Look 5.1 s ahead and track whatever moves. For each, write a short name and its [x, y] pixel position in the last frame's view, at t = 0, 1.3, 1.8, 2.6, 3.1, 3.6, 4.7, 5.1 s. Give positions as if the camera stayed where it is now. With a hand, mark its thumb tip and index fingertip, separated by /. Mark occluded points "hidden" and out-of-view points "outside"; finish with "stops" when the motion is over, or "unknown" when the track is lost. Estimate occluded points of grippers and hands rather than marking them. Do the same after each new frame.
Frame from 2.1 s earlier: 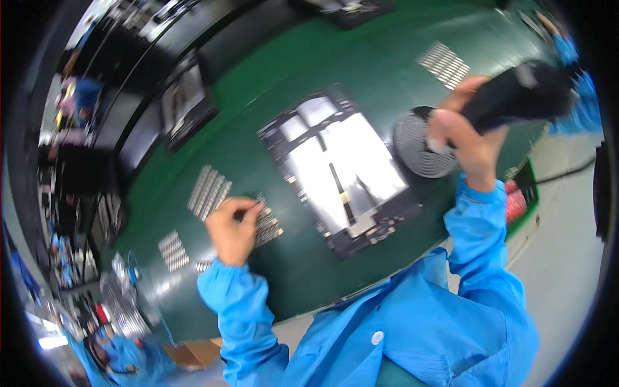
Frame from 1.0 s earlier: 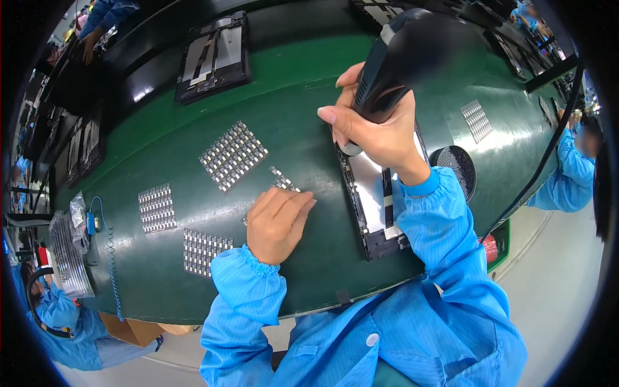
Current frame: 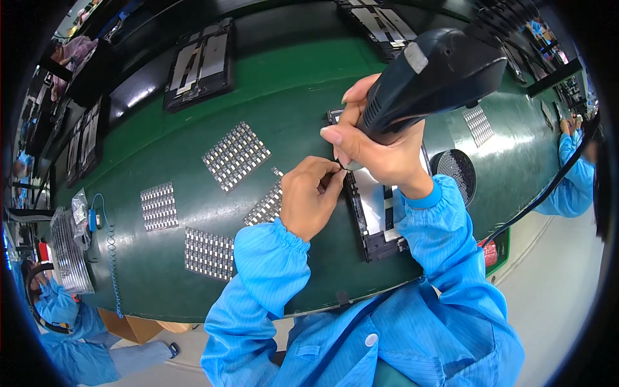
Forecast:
black electric screwdriver: [421, 85] [406, 79] [437, 82] [452, 165] [420, 139] [453, 141] [524, 156] [519, 158]
open tablet chassis: [377, 189] [377, 186] [357, 172] [288, 37] stops
open tablet chassis: [199, 64] [199, 64] [199, 64] [199, 64] [152, 85] [188, 92] [389, 176] [380, 185]
left hand: [341, 175]/[337, 169] [391, 259]/[398, 237] [380, 244]/[382, 222] [211, 107]/[219, 80] [130, 126]/[131, 106] [126, 128]/[110, 111] [406, 255]/[415, 241] [352, 220]/[359, 212]
right hand: [330, 132]/[346, 94] [330, 121]/[345, 93] [340, 119]/[360, 87] [401, 181]/[419, 156] [402, 167]/[406, 143] [426, 162]/[436, 142] [492, 154]/[501, 144] [480, 156]/[490, 143]

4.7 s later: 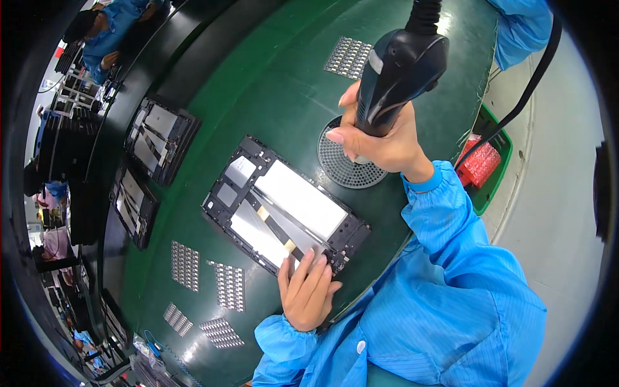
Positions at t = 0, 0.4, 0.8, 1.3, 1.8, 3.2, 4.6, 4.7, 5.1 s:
black electric screwdriver: [395, 82] [386, 95] [370, 137] [366, 151] [310, 192] [179, 201] [185, 224] [185, 224] [173, 208]
open tablet chassis: [285, 211] [282, 229] stops
sheet of small metal brackets: [229, 286] [229, 286] [229, 286] [238, 273] [238, 282] [237, 289] stops
left hand: [335, 278]/[327, 267] [259, 284]/[257, 279] [220, 290]/[214, 283] [251, 294]/[244, 289] [232, 285]/[228, 278] [240, 238]/[240, 237] [246, 250]/[240, 246] [246, 250]/[240, 246] [231, 242]/[231, 240]
right hand: [334, 136]/[341, 106] [321, 152]/[327, 118] [328, 158]/[331, 108] [318, 179]/[317, 125] [274, 217]/[260, 166] [186, 253]/[166, 231] [189, 269]/[166, 248] [189, 270]/[166, 248] [182, 263]/[162, 242]

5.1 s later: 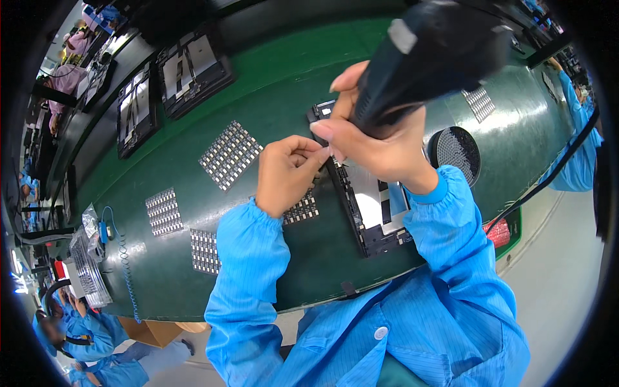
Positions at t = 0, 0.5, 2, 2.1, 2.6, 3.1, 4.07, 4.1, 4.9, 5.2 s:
black electric screwdriver: [421, 68] [387, 67] [516, 140] [512, 138] [544, 147] [381, 57] [387, 77] [387, 75] [452, 122] [416, 113]
open tablet chassis: [369, 182] [369, 182] [369, 182] [369, 182] [369, 182] [369, 182] [369, 182] [376, 181] [258, 31] [258, 31]
open tablet chassis: [193, 70] [193, 70] [193, 70] [193, 70] [193, 70] [193, 70] [193, 70] [193, 70] [193, 70] [134, 94]
left hand: [324, 155]/[321, 153] [327, 156]/[325, 157] [309, 156]/[300, 156] [310, 155]/[302, 155] [323, 159]/[320, 163] [325, 172]/[322, 172] [384, 259]/[390, 249] [392, 270]/[400, 259] [172, 116]/[168, 100] [128, 157]/[125, 131]
right hand: [320, 126]/[334, 83] [311, 128]/[321, 91] [463, 146]/[481, 125] [460, 146]/[479, 125] [476, 145]/[496, 115] [305, 128]/[315, 95] [307, 136]/[317, 103] [306, 136]/[316, 103] [393, 144]/[414, 92] [374, 136]/[392, 111]

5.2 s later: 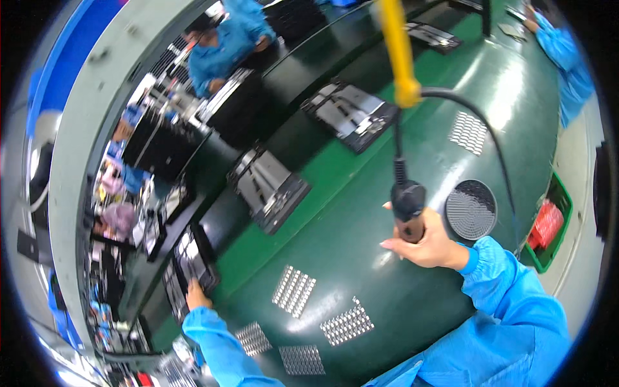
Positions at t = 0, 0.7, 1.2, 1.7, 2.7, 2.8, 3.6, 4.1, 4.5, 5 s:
black electric screwdriver: [408, 208] [387, 223] [514, 150] [514, 152] [498, 170] [500, 175] [508, 171] [519, 179] [463, 208] [375, 200]
open tablet chassis: [195, 259] [242, 263] [391, 269] [401, 254] stops
left hand: [204, 298]/[194, 279] [208, 315]/[196, 310] [414, 338]/[404, 316] [431, 317]/[429, 297] [369, 312]/[361, 304] [332, 322]/[324, 312] [344, 308]/[341, 301] [336, 297]/[330, 294] [359, 268]/[356, 266] [361, 261]/[357, 259]
right hand: [384, 246]/[390, 217] [391, 252]/[392, 206] [474, 185]/[483, 161] [472, 192]/[477, 166] [466, 190]/[472, 163] [466, 196]/[472, 168] [462, 206]/[469, 180] [473, 198]/[485, 166] [393, 260]/[395, 215] [340, 260]/[336, 229]

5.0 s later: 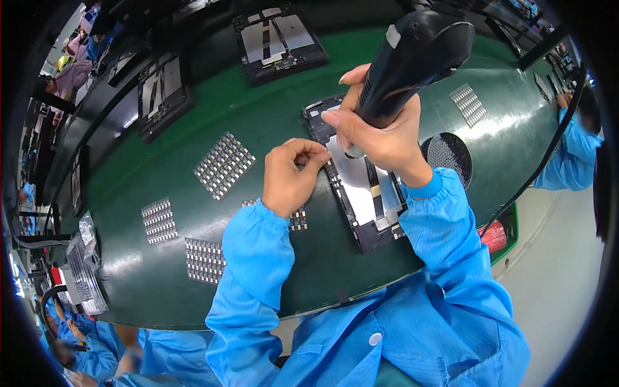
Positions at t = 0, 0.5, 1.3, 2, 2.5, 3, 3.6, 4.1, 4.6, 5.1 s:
black electric screwdriver: [406, 68] [399, 62] [383, 89] [530, 144] [492, 113] [469, 108] [421, 68] [389, 62] [376, 60] [367, 74]
left hand: [326, 155]/[321, 152] [326, 159]/[319, 155] [325, 157]/[317, 153] [318, 159]/[312, 166] [311, 159]/[304, 173] [306, 161]/[303, 173] [319, 174]/[320, 176] [326, 173]/[327, 176] [328, 175]/[327, 176] [324, 191]/[321, 185]
right hand: [329, 119]/[342, 81] [313, 119]/[325, 81] [300, 144]/[309, 110] [476, 142]/[492, 126] [445, 130]/[456, 111] [436, 133]/[450, 113] [339, 119]/[357, 87] [309, 114]/[323, 76] [303, 112]/[316, 77] [296, 131]/[303, 100]

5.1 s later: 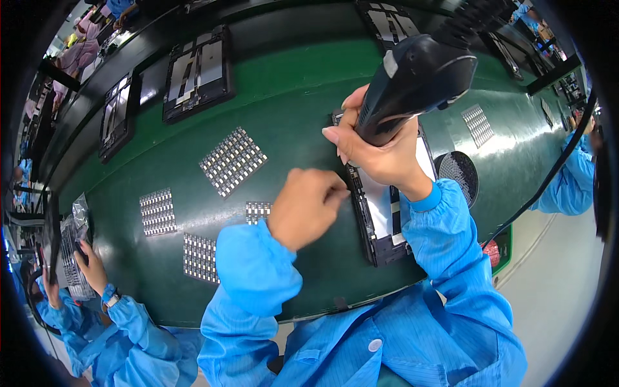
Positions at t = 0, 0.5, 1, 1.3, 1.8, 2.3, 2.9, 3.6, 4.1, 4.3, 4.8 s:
black electric screwdriver: [408, 89] [501, 127] [460, 146] [442, 139] [446, 135] [530, 160] [531, 168] [548, 155] [540, 141] stops
open tablet chassis: [384, 191] [365, 141] [310, 38] stops
open tablet chassis: [197, 74] [197, 74] [197, 74] [176, 79] [172, 87] [384, 193] [384, 179] [407, 156] stops
round black screw tray: [457, 177] [457, 177] [457, 177] [457, 177] [457, 177] [457, 177] [457, 177] [457, 177] [468, 139] [472, 136] [473, 122]
left hand: [343, 196]/[339, 190] [365, 218]/[375, 195] [196, 122]/[197, 98] [153, 132]/[157, 101] [115, 132]/[104, 113] [345, 268]/[363, 246] [372, 262]/[384, 239] [467, 210]/[479, 155] [472, 161]/[477, 114] [474, 157]/[479, 111] [478, 143]/[476, 100]
right hand: [331, 133]/[344, 104] [422, 142]/[443, 107] [421, 161]/[436, 113] [417, 162]/[422, 128] [454, 162]/[431, 138] [542, 177]/[504, 141] [539, 188]/[500, 147] [522, 144]/[530, 139] [517, 131]/[525, 128] [512, 135]/[525, 127] [513, 126]/[523, 125]

